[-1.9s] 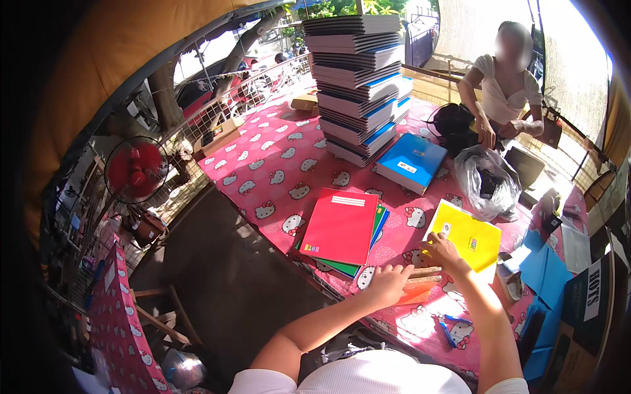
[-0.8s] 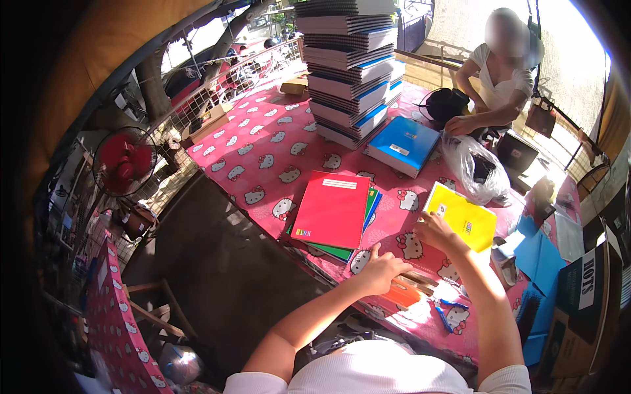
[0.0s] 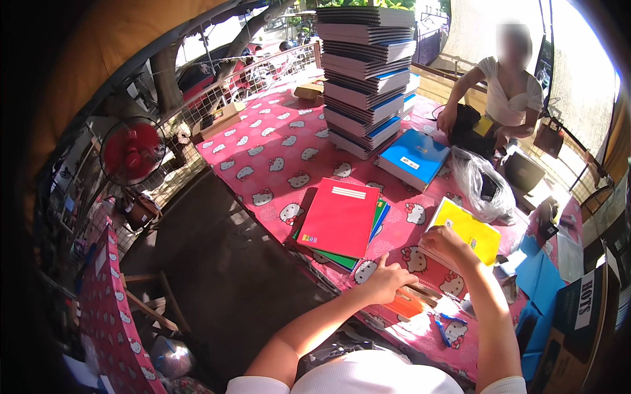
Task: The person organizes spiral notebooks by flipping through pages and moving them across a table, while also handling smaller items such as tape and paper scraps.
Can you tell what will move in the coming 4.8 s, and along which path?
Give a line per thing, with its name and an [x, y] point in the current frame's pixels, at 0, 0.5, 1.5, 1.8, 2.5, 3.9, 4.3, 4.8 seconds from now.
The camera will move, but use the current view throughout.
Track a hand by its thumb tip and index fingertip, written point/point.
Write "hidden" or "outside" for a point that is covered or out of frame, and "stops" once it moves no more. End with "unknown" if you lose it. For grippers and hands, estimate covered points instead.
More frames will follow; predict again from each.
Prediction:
yellow notebook: [467, 234] [465, 232] [451, 255] [444, 256] [445, 274] [403, 273] [401, 270] [398, 270]
orange and wood binding stand: [410, 300] [399, 307] [358, 332] stops
left hand: [395, 289]/[415, 279] [396, 289]/[417, 278] [417, 242]/[410, 222] [412, 245]/[400, 220] [405, 260]/[404, 238] [459, 300]/[459, 294] [458, 302]/[459, 294] [458, 303]/[455, 298]
right hand: [427, 246]/[423, 239] [432, 242]/[427, 236] [466, 285]/[473, 274] [447, 287]/[463, 270] [445, 303]/[451, 295] [488, 301]/[485, 300] [480, 302]/[481, 297] [475, 310]/[476, 306]

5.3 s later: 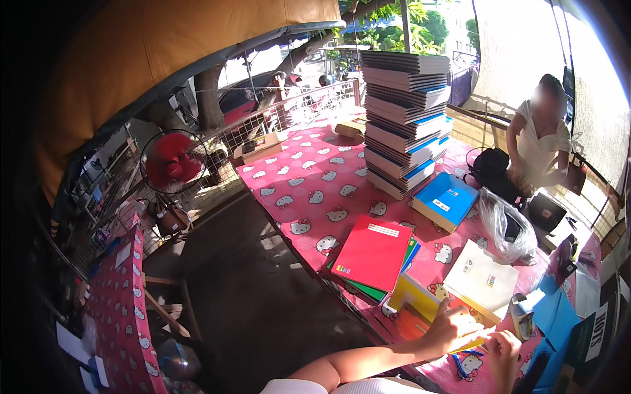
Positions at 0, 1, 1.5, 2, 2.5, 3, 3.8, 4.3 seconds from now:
yellow notebook: [426, 305] [425, 306] [425, 307] [427, 303] [442, 319] [438, 321] [445, 318] [437, 314]
blue and white slide sandal: [522, 317] [522, 317] [526, 312] [487, 326] [485, 312] [496, 303] [450, 285] [444, 276]
black spiral coil: hidden [484, 331] [480, 330] [476, 330] [472, 329] [467, 330] [458, 318] [447, 312]
left hand: [475, 335]/[480, 326] [465, 338]/[472, 329] [461, 342]/[468, 329] [463, 337]/[463, 328] [455, 330]/[462, 308] [441, 318]/[435, 302] [422, 295]/[417, 277] [401, 283]/[404, 269]
right hand: [487, 342]/[492, 338] [483, 340]/[488, 339] [519, 327]/[531, 322] [484, 339]/[491, 323] [480, 328]/[485, 308] [473, 322]/[477, 303] [450, 302]/[452, 282] [458, 292]/[461, 276]

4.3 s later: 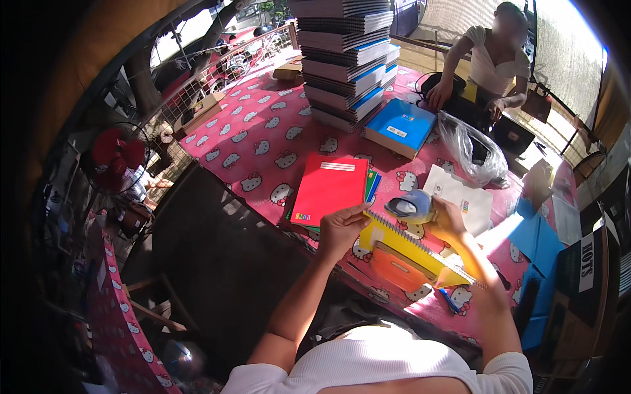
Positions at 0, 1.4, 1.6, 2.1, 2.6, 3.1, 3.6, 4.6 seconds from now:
yellow notebook: [412, 250] [438, 241] [437, 244] [411, 205] [332, 195] [326, 195] stops
blue and white slide sandal: [410, 207] [507, 245] stops
blue-handled pliers: [449, 298] [460, 273] [461, 274] [460, 291] [452, 306] stops
orange and wood binding stand: [400, 268] [400, 268] [400, 268] [400, 268] [400, 268] [419, 265] [421, 264] [425, 260]
black spiral coil: [422, 246] [474, 233] [473, 233] [416, 170] [302, 182] [297, 186] stops
left hand: [365, 221]/[365, 206] [450, 241]/[458, 234] [451, 241]/[460, 235] [354, 176]/[345, 172] [304, 197]/[291, 188] [410, 265]/[419, 255] [412, 260]/[421, 253] [410, 256]/[421, 250]
right hand: [430, 222]/[429, 204] [456, 282]/[480, 260] [456, 283]/[477, 264] [453, 299]/[463, 287] [423, 221]/[419, 210] [415, 214]/[411, 207] stops

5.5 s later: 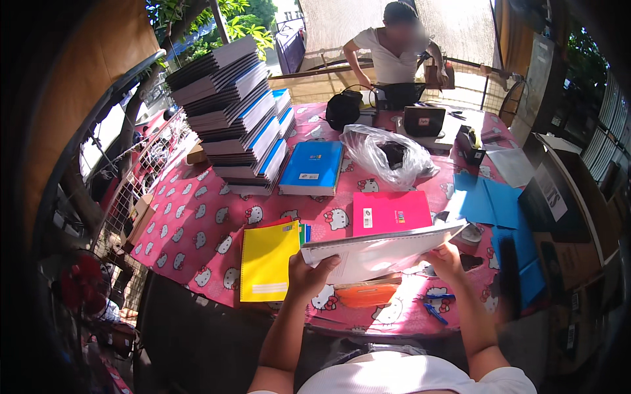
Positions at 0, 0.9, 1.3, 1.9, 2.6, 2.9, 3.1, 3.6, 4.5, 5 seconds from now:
white notebook: [383, 252] [376, 269] [367, 269] [375, 268] [369, 265] [364, 265] [367, 264] [364, 270] [361, 271] [359, 270]
black spiral coil: hidden hidden hidden hidden hidden [455, 263] [450, 264] [437, 271] [429, 272] [426, 271]
left hand: [337, 257]/[330, 251] [324, 272]/[313, 259] [325, 276]/[303, 258] [387, 288]/[380, 259] [418, 268]/[417, 262] [414, 272]/[416, 266] [415, 274]/[418, 267] [417, 282]/[416, 269] [405, 281]/[407, 271] [407, 280]/[408, 268]
right hand: [421, 259]/[425, 244] [422, 265]/[419, 263] [408, 279]/[411, 271] [480, 255]/[487, 252] [508, 254]/[509, 249] [459, 269]/[457, 257] [442, 275]/[442, 265] [433, 280]/[427, 270] [424, 277]/[427, 267] [423, 277]/[430, 265]

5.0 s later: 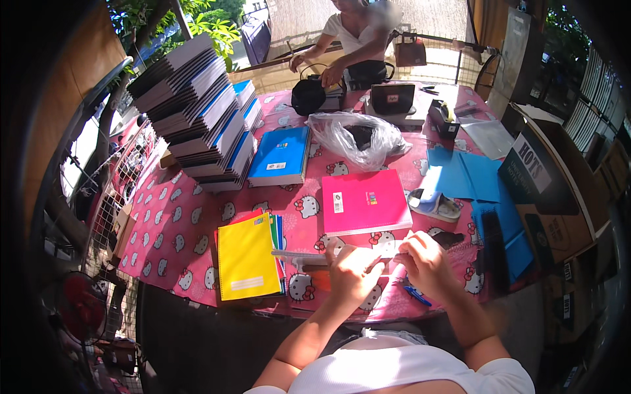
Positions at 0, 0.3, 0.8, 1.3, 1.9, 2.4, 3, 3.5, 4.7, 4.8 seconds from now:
white notebook: [327, 258] [327, 257] [332, 261] [331, 257] [331, 259] [340, 255] [347, 258] stops
blue and white slide sandal: [434, 206] [434, 206] [431, 204] [446, 204] [403, 232] [394, 226] [382, 230] [344, 230] [340, 204] [405, 192]
black spiral coil: [399, 254] [398, 254] [417, 265] [419, 261] [411, 257] [407, 255] [392, 255] [389, 255] [348, 246] [352, 248]
left hand: [381, 265]/[381, 252] [380, 270]/[382, 251] [371, 271]/[367, 259] [373, 266]/[366, 259] [366, 263]/[362, 242] [358, 261]/[351, 247] [339, 258]/[326, 247] [318, 255]/[303, 244] [290, 252]/[285, 241] [289, 249]/[287, 240]
right hand: [397, 261]/[403, 248] [401, 265]/[401, 256] [439, 222]/[445, 210] [423, 226]/[425, 204] [406, 241]/[398, 212] [399, 246]/[390, 222] [378, 241]/[370, 222] [362, 239]/[348, 217] [370, 218]/[373, 203] [417, 214]/[424, 200]

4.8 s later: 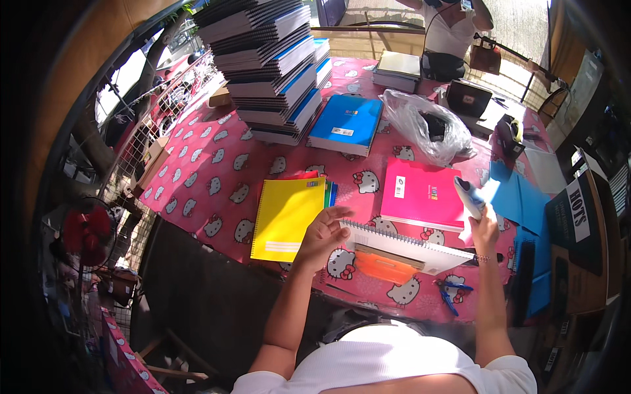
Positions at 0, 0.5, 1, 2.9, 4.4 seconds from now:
white notebook: [406, 248] [406, 244] [430, 236] [298, 228] [298, 228]
blue and white slide sandal: [469, 198] [489, 233] stops
blue-handled pliers: [451, 294] [449, 298] [449, 278] [454, 306] [454, 306]
orange and wood binding stand: [386, 265] [386, 265] [386, 265] [386, 265] [407, 269]
black spiral coil: [409, 240] [415, 233] [446, 228] [330, 220] [330, 220]
left hand: [347, 225]/[346, 215] [360, 219]/[356, 211] [421, 247]/[432, 243] unknown
right hand: [467, 221]/[477, 209] [442, 307]/[456, 292] [441, 295]/[463, 266] unknown

